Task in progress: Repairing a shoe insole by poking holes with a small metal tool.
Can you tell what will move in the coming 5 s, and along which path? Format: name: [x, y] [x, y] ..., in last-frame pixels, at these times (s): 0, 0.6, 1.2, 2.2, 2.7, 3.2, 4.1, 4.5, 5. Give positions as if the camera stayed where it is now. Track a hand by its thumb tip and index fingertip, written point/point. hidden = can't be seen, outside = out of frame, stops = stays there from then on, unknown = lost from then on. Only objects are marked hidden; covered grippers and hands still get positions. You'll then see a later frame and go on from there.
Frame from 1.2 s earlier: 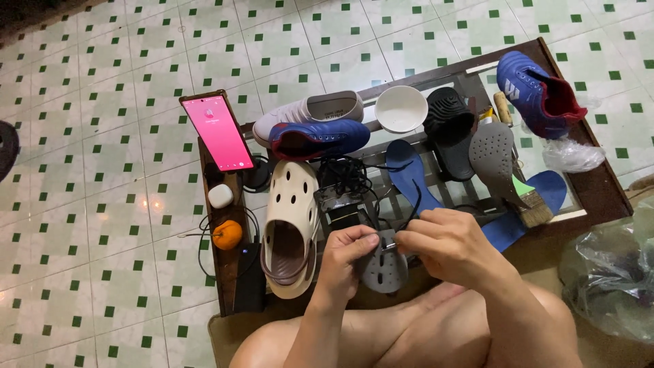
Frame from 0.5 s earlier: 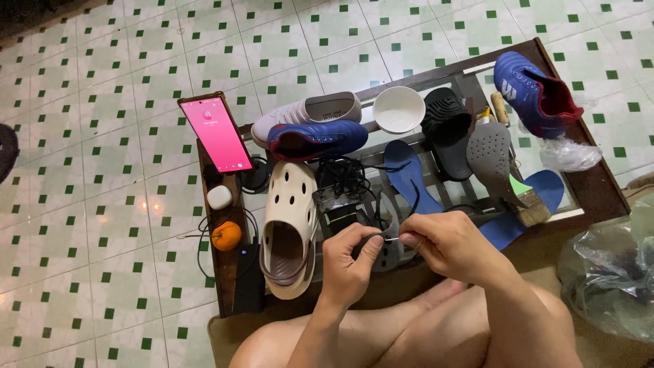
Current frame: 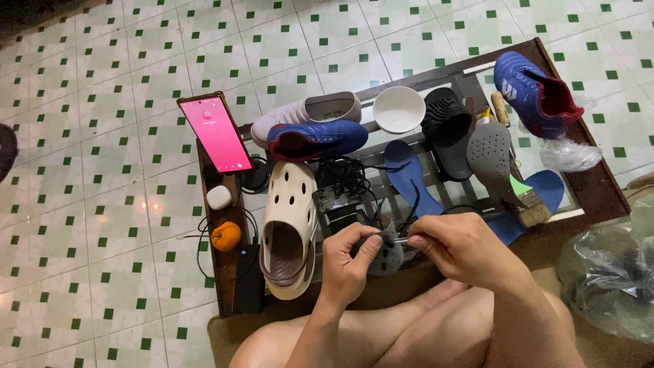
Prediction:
gray perforated insole: [385, 250] [386, 264] [381, 257] [386, 252] [382, 255] [419, 277] [414, 185] [411, 194] [408, 193]
small metal tool: [401, 240] [393, 238] [395, 243] [390, 284] [406, 259] hidden hidden hidden hidden
black shoelace: [410, 215] [410, 217] [408, 216] [434, 225] [451, 219] [424, 222] [399, 224] [397, 233] [398, 231]
left hand: [378, 240]/[381, 241] [376, 243]/[382, 246] [370, 240]/[375, 243] [374, 242]/[380, 245] [366, 236]/[376, 238] [404, 270]/[406, 267] outside outside outside
right hand: [412, 245]/[417, 239] [413, 239]/[400, 231] [414, 245]/[404, 236] [405, 277]/[399, 274] [422, 255]/[413, 251] [423, 280]/[412, 236] [437, 170]/[442, 181] [433, 178]/[439, 190] [432, 177]/[428, 181]

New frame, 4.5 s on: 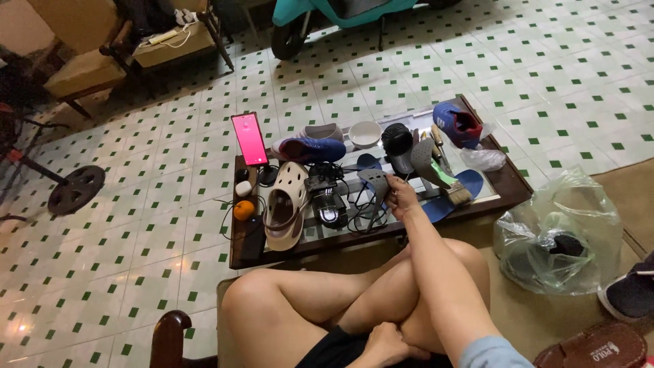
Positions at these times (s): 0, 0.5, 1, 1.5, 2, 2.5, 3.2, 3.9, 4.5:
gray perforated insole: [374, 185] [372, 184] [353, 177] [334, 172] [325, 165] [323, 170] [324, 175] [336, 161] [337, 169]
small metal tool: hidden hidden hidden hidden [341, 162] [344, 171] [380, 152] [351, 169] [340, 173]
black shoelace: [365, 216] [366, 213] [368, 212] [359, 190] [350, 178] [342, 181] [354, 164] [351, 180] [355, 149]
left hand: [433, 358]/[406, 345] [414, 342]/[406, 348] [348, 175]/[329, 160] [335, 177]/[325, 177] [330, 172]/[328, 169] [330, 175]/[330, 168] [330, 178]/[327, 172] stops
right hand: [389, 174]/[393, 182] [388, 172]/[385, 176] [351, 158]/[350, 163] [344, 163]/[342, 161] [338, 154]/[337, 147] [342, 166]/[335, 154] [381, 159]/[379, 148] [371, 178]/[351, 158] [356, 175]/[338, 164]

